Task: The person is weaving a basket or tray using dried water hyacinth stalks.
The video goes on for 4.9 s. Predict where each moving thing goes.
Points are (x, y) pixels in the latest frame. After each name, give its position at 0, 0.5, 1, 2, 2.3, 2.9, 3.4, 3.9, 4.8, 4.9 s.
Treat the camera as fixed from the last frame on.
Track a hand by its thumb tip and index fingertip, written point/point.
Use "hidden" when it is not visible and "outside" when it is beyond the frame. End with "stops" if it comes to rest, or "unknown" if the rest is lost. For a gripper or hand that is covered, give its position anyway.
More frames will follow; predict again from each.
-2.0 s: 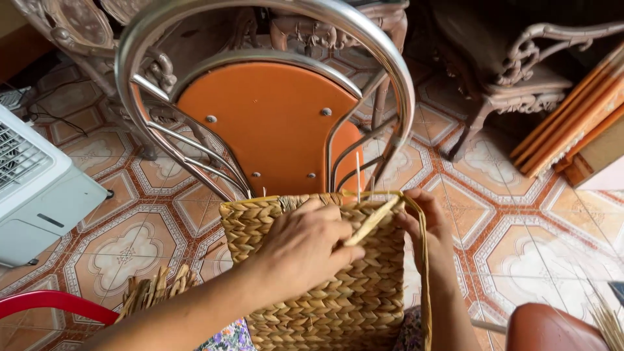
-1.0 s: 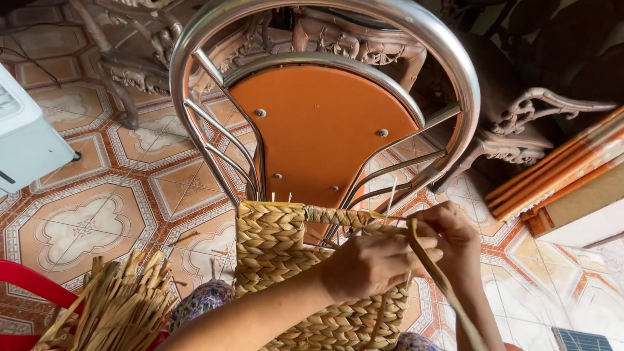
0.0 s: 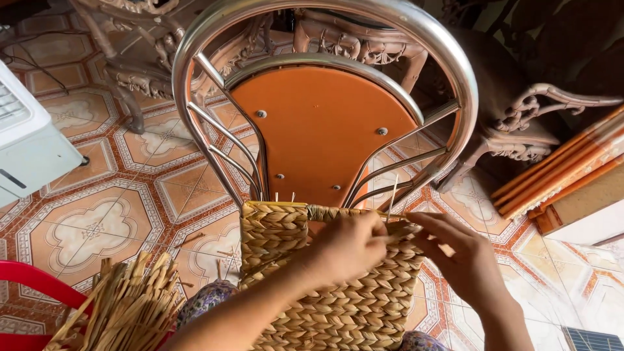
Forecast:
woven water hyacinth basket: (329, 288) (330, 284) (333, 286) (333, 280) (330, 282) (329, 283) (330, 288) (329, 281) (341, 260) (342, 264)
long dried hyacinth strand: (395, 229) (392, 263) (341, 275) (347, 175) (342, 269) (365, 225) (372, 248) (384, 284) stops
short dried hyacinth strand: hidden hidden hidden hidden hidden hidden (342, 171) (385, 186) (373, 209) (382, 229)
left hand: (377, 240)/(369, 234) (394, 213)/(408, 199) (376, 218)/(365, 213) (395, 214)/(398, 209) (384, 227)/(385, 205) (354, 229)/(350, 231) (360, 232)/(363, 223) (364, 208)/(373, 212) (379, 235)/(377, 216) (378, 231)/(372, 224)
right hand: (413, 241)/(408, 216) (419, 220)/(422, 213) (409, 225)/(402, 216) (409, 212)/(408, 206) (395, 217)/(385, 211) (383, 236)/(381, 212) (383, 220)/(386, 214) (398, 231)/(385, 212) (408, 218)/(390, 212) (397, 217)/(379, 212)

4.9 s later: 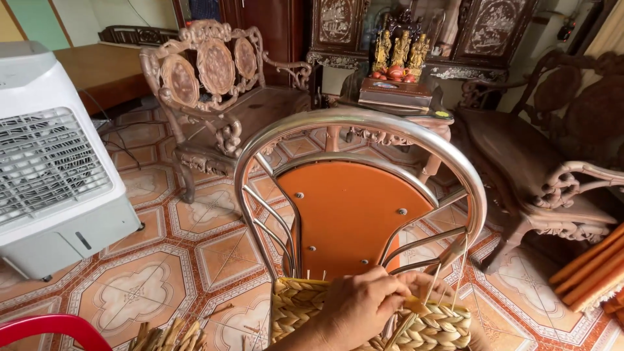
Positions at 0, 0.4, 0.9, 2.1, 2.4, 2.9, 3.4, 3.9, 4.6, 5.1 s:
woven water hyacinth basket: (371, 336) (370, 345) outside outside outside outside outside outside outside outside
short dried hyacinth strand: (409, 300) (410, 312) hidden hidden hidden hidden hidden hidden (398, 288) (396, 294)
left hand: (405, 303)/(399, 295) (403, 303)/(400, 300) (399, 300)/(393, 294) (396, 302)/(388, 295) (395, 302)/(387, 297) (393, 299)/(386, 283) (393, 302)/(390, 286) (390, 301)/(387, 290) (394, 293)/(389, 288) (389, 295)/(393, 289)
right hand: (425, 290)/(406, 283) (419, 295)/(409, 289) (423, 290)/(409, 287) (418, 294)/(409, 283) (417, 298)/(406, 292) (421, 300)/(402, 286) (400, 295)/(389, 293) (433, 275)/(423, 275) (405, 296)/(411, 292) (399, 277)/(394, 274)

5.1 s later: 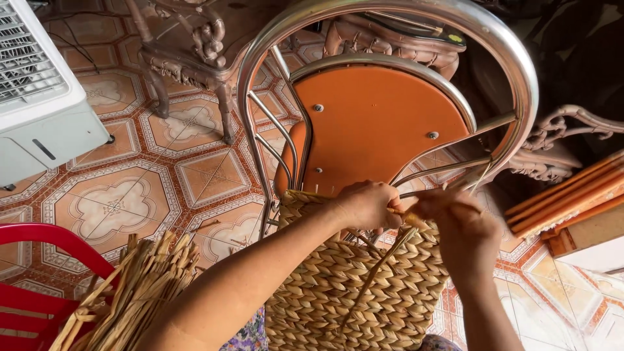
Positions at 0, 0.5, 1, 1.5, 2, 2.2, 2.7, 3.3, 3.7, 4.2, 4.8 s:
woven water hyacinth basket: (353, 283) (348, 280) (349, 280) (354, 273) (364, 279) (370, 279) (363, 283) (356, 280) (382, 290) (370, 286) (368, 284)
long dried hyacinth strand: (369, 281) (369, 281) (369, 281) (369, 281) (369, 281) (369, 281) (369, 281) (382, 277) (387, 261) (472, 273) (449, 249)
short dried hyacinth strand: (413, 219) (404, 234) (408, 238) (419, 239) (430, 240) (425, 244) hidden hidden hidden hidden hidden
left hand: (398, 221)/(401, 215) (414, 212)/(406, 213) (410, 222)/(400, 218) (415, 224)/(405, 218) (410, 223)/(405, 211) (416, 217)/(414, 204) (419, 218)/(420, 222) (420, 268)/(408, 226) (382, 254)/(386, 251) (415, 223)/(404, 219) (404, 225)/(396, 216)
right hand: (419, 204)/(414, 201) (419, 261)/(417, 245) (424, 242)/(425, 227) (413, 233)/(421, 227) (428, 218)/(415, 212) (417, 216)/(406, 212) (416, 225)/(411, 217) (461, 236)/(454, 232) (417, 259)/(423, 226) (591, 289)/(562, 287) (455, 258)/(463, 254)

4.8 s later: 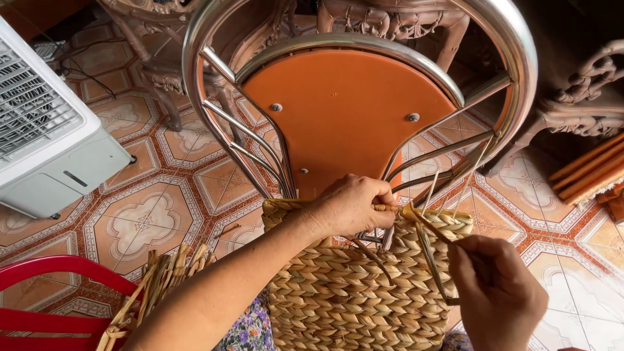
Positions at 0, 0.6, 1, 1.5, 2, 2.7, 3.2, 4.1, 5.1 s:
long dried hyacinth strand: (441, 239) (424, 255) (412, 258) (401, 260) (388, 248) hidden hidden (463, 196) hidden
left hand: (392, 218)/(385, 209) (392, 219)/(384, 209) (392, 220)/(387, 208) (391, 225)/(384, 214) (395, 228)/(386, 216) (396, 222)/(387, 212) (419, 207)/(418, 200) (414, 213)/(408, 210) (411, 219)/(405, 211)
right hand: (447, 248)/(456, 243) (437, 251)/(445, 246) (494, 214)/(475, 220) (398, 214)/(390, 211) (387, 209)/(385, 214) (424, 216)/(403, 212) (456, 191)/(442, 185) (481, 196)/(471, 192) (454, 205)/(444, 200)

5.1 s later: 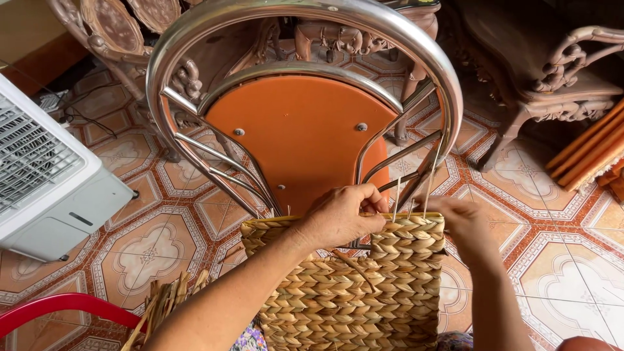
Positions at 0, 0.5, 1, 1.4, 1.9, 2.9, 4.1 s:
long dried hyacinth strand: hidden hidden hidden (369, 199) (403, 252) (392, 247) (400, 208)
left hand: (382, 223)/(377, 215) (384, 221)/(380, 213) (381, 216)/(372, 215) (352, 184)/(347, 191) (407, 208)/(407, 209) (392, 217)/(389, 214) (382, 200)/(382, 202)
right hand: (429, 203)/(421, 200) (394, 212)/(384, 210) (399, 209)/(386, 215) (387, 223)/(394, 195) (461, 282)/(449, 267) (403, 232)/(405, 216) (401, 231)/(388, 222)

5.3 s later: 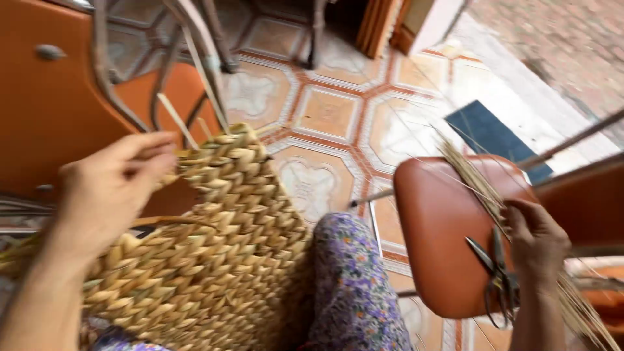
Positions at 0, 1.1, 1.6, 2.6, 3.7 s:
black metal scissors: (497, 275) hidden (270, 129) (247, 135) hidden
left hand: (173, 162)/(172, 140) (192, 145)/(176, 119) (205, 113)/(209, 110) (190, 117)/(188, 117) (194, 160)/(195, 154)

